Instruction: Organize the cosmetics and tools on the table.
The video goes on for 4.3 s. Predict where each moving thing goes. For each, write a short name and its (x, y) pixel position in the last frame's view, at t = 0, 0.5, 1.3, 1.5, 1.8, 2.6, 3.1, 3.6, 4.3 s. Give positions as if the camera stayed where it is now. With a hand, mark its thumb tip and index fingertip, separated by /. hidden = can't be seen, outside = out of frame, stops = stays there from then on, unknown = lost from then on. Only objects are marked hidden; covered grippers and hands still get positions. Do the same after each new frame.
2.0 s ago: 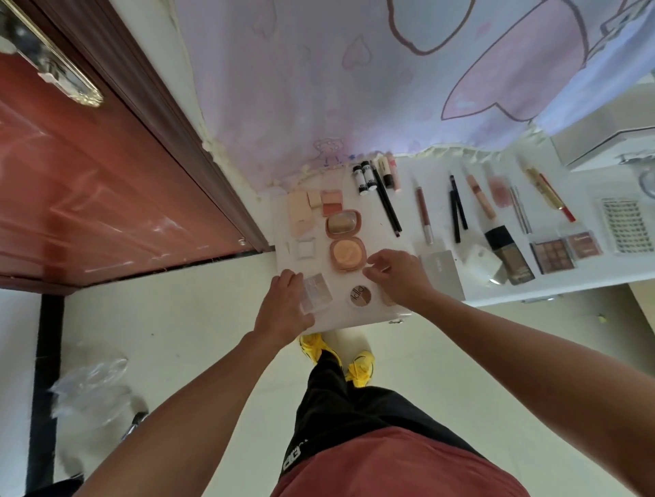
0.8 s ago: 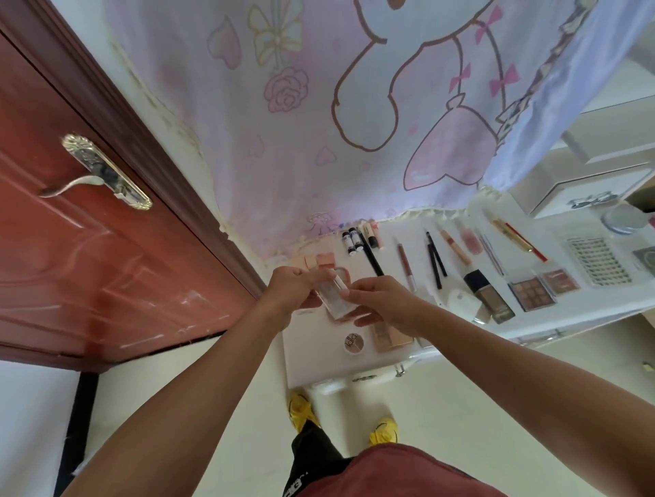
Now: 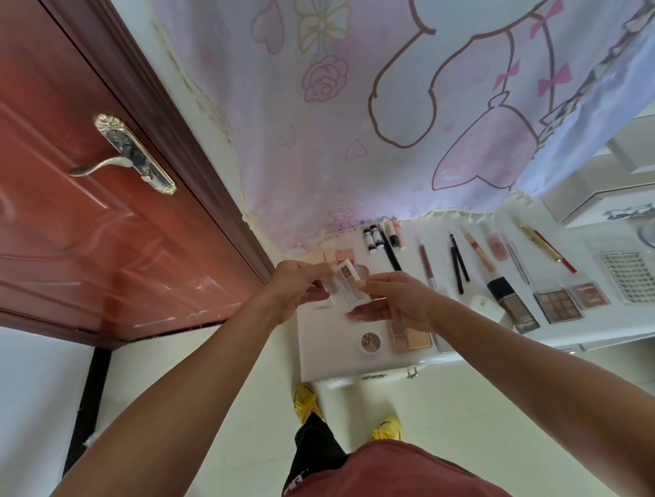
small clear multi-shade palette: (346, 288) (349, 307) (326, 341) stops
round three-shade concealer pot: (370, 342) (370, 342) (370, 342) (370, 342) (370, 342) (370, 342) (373, 335) (352, 291) (344, 274)
round clear lid with black lettering: (370, 341) (370, 341) (370, 341) (370, 341) (370, 341) (370, 341) (373, 334) (360, 288) (354, 273)
left hand: (336, 272)/(331, 281) (329, 293)/(331, 299) (306, 306)/(308, 314) (315, 307)/(315, 310) (318, 304)/(318, 305) (319, 298)/(315, 294) (312, 305)/(311, 298) (336, 282)/(337, 290) (340, 271)/(342, 275)
right hand: (357, 284)/(347, 291) (361, 284)/(355, 292) (349, 344)/(343, 344) (346, 354)/(343, 354) (345, 356)/(340, 354) (366, 356)/(377, 323) (363, 346)/(376, 322) (351, 307)/(357, 275) (345, 295)/(348, 257)

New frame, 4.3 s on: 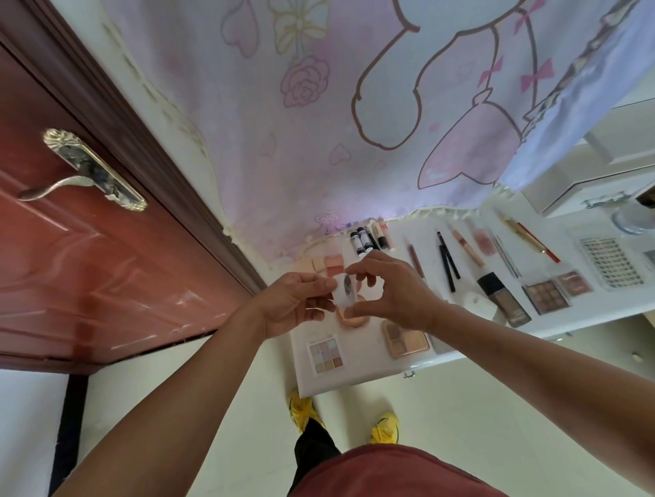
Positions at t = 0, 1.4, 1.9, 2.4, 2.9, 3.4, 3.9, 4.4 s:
round three-shade concealer pot: (340, 290) (340, 288) (339, 288) (337, 293) (337, 296) (335, 300) (340, 314) (361, 342)
round clear lid with black lettering: (350, 288) (349, 288) (349, 288) (346, 292) (347, 296) (346, 299) (392, 302) (412, 322)
left hand: (336, 288)/(339, 291) (338, 284)/(339, 286) (337, 288)/(336, 288) (333, 294)/(333, 293) (335, 298)/(334, 294) (330, 303)/(332, 298) (330, 313)/(349, 308) (366, 360)/(363, 334)
right hand: (343, 312)/(342, 270) (344, 305)/(340, 265) (340, 306)/(343, 266) (342, 314)/(340, 267) (340, 314)/(342, 274) (343, 318)/(337, 276) (382, 321)/(386, 288) (401, 339)/(406, 314)

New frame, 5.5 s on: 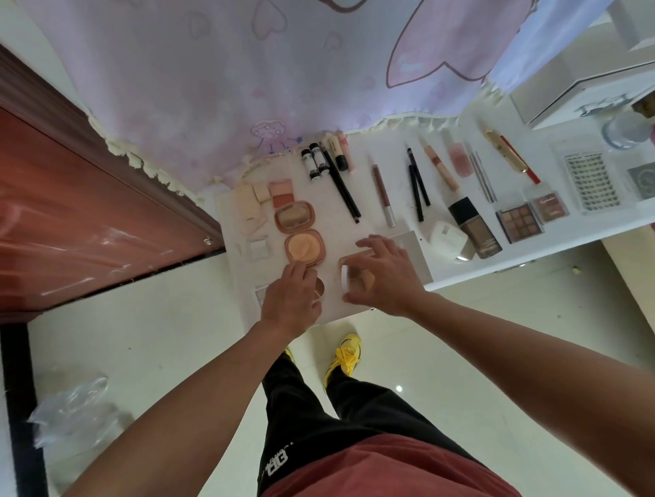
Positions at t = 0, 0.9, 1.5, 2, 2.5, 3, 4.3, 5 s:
round three-shade concealer pot: (319, 286) (312, 288) (309, 292) (309, 291) (304, 292) stops
round clear lid with black lettering: (346, 279) (333, 286) stops
four-shade contour palette: (362, 278) (362, 278) (362, 278) (365, 276) (362, 275) (347, 224) (441, 137) (435, 151)
left hand: (321, 299)/(313, 275) (314, 301)/(303, 279) (310, 301)/(300, 281) (312, 289)/(304, 266) (305, 289)/(296, 261) (311, 224)/(309, 236) (395, 178)/(373, 156) (385, 198)/(370, 159)
right hand: (344, 297)/(343, 262) (334, 305)/(338, 274) (333, 306)/(332, 273) (371, 302)/(362, 241) (374, 293)/(356, 247) (351, 261)/(355, 202) (419, 178)/(396, 154) (408, 145)/(397, 159)

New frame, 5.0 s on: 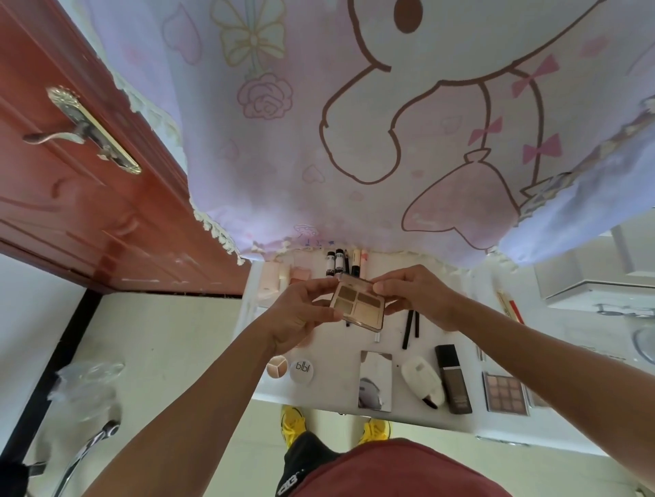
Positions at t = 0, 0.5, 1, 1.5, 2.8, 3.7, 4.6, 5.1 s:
four-shade contour palette: (358, 305) (344, 342) (337, 375) (335, 374) (334, 368) stops
small white bottle with black ends: (331, 263) (331, 263) (331, 263) (331, 263) (330, 262) (316, 252) (305, 248) (297, 247)
small black-and-white bottle cap: (331, 255) (331, 255) (331, 255) (331, 255) (330, 254) (325, 243) (317, 245) (309, 244)
left hand: (339, 320)/(345, 286) (326, 362)/(322, 339) (327, 397)/(325, 386) (320, 393)/(317, 385) (269, 290)/(272, 287) (292, 263)/(291, 259) (291, 254)/(295, 247) (283, 253)/(288, 247)
right hand: (374, 286)/(366, 293) (367, 290)/(358, 298) (346, 324)/(341, 332) (344, 324)/(339, 331) (325, 261)/(331, 253) (324, 246)/(327, 246) (321, 242)/(318, 244) (312, 247)/(311, 242)

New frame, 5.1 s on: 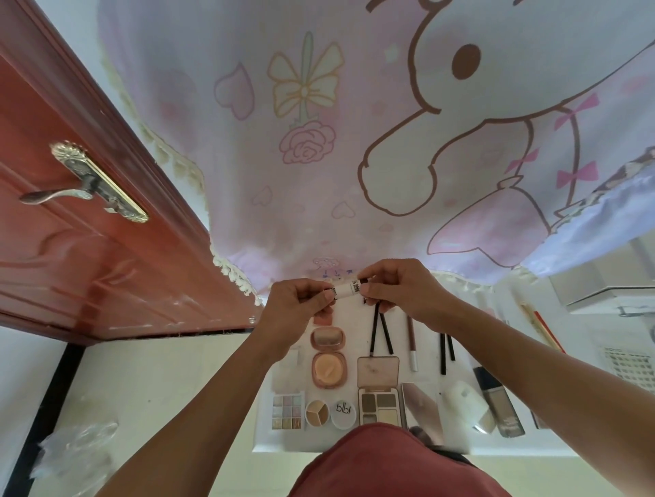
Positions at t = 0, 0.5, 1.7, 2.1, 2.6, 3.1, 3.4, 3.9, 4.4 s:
small white bottle with black ends: (345, 289) (346, 295) (340, 301) (340, 302) (353, 323) (347, 311) (348, 308) hidden hidden
small black-and-white bottle cap: (358, 286) (360, 294) (356, 298) (354, 300) (363, 307) (357, 292) (349, 291) (344, 294) (344, 291)
left hand: (329, 296)/(331, 290) (332, 300)/(334, 292) (325, 307)/(328, 299) (327, 309)/(330, 303) (351, 334)/(347, 326) (346, 317)/(344, 319) (342, 314)/(341, 313) (337, 316)/(339, 310) (340, 318)/(335, 314)
right hand: (361, 288)/(358, 282) (362, 288)/(360, 290) (357, 297)/(354, 290) (361, 302)/(353, 292) (366, 305)/(364, 299) (357, 290)/(357, 287) (349, 289)/(353, 290) (345, 288)/(344, 291) (346, 283)/(351, 290)

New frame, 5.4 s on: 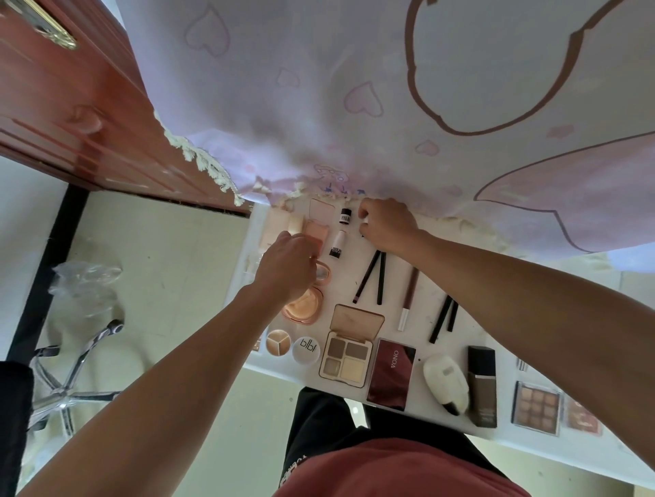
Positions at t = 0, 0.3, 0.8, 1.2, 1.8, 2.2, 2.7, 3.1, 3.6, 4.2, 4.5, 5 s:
small white bottle with black ends: (364, 225) (379, 216) (417, 243) (359, 318) (284, 374) (297, 379) (328, 404) (347, 405) (343, 384) (339, 377) (337, 370) (379, 345)
left hand: (306, 255)/(313, 258) (315, 244)/(324, 242) (348, 229)/(354, 230) (344, 257)/(348, 247) (316, 272)/(323, 261) (316, 272)/(323, 259) (324, 287)/(331, 275) (332, 288)/(339, 277) (331, 282)/(337, 268) (332, 281)/(337, 265) (333, 286)/(335, 273) (355, 305)/(354, 294)
right hand: (364, 226)/(362, 218) (371, 223)/(378, 195) (406, 216)/(406, 213) (392, 233)/(387, 251) (359, 269)/(360, 273) (364, 276)/(366, 265) (372, 279)/(369, 284) (379, 277)/(375, 285) (380, 285)/(377, 283) (381, 281)/(377, 278) (383, 285)/(378, 274) (398, 286)/(394, 289)

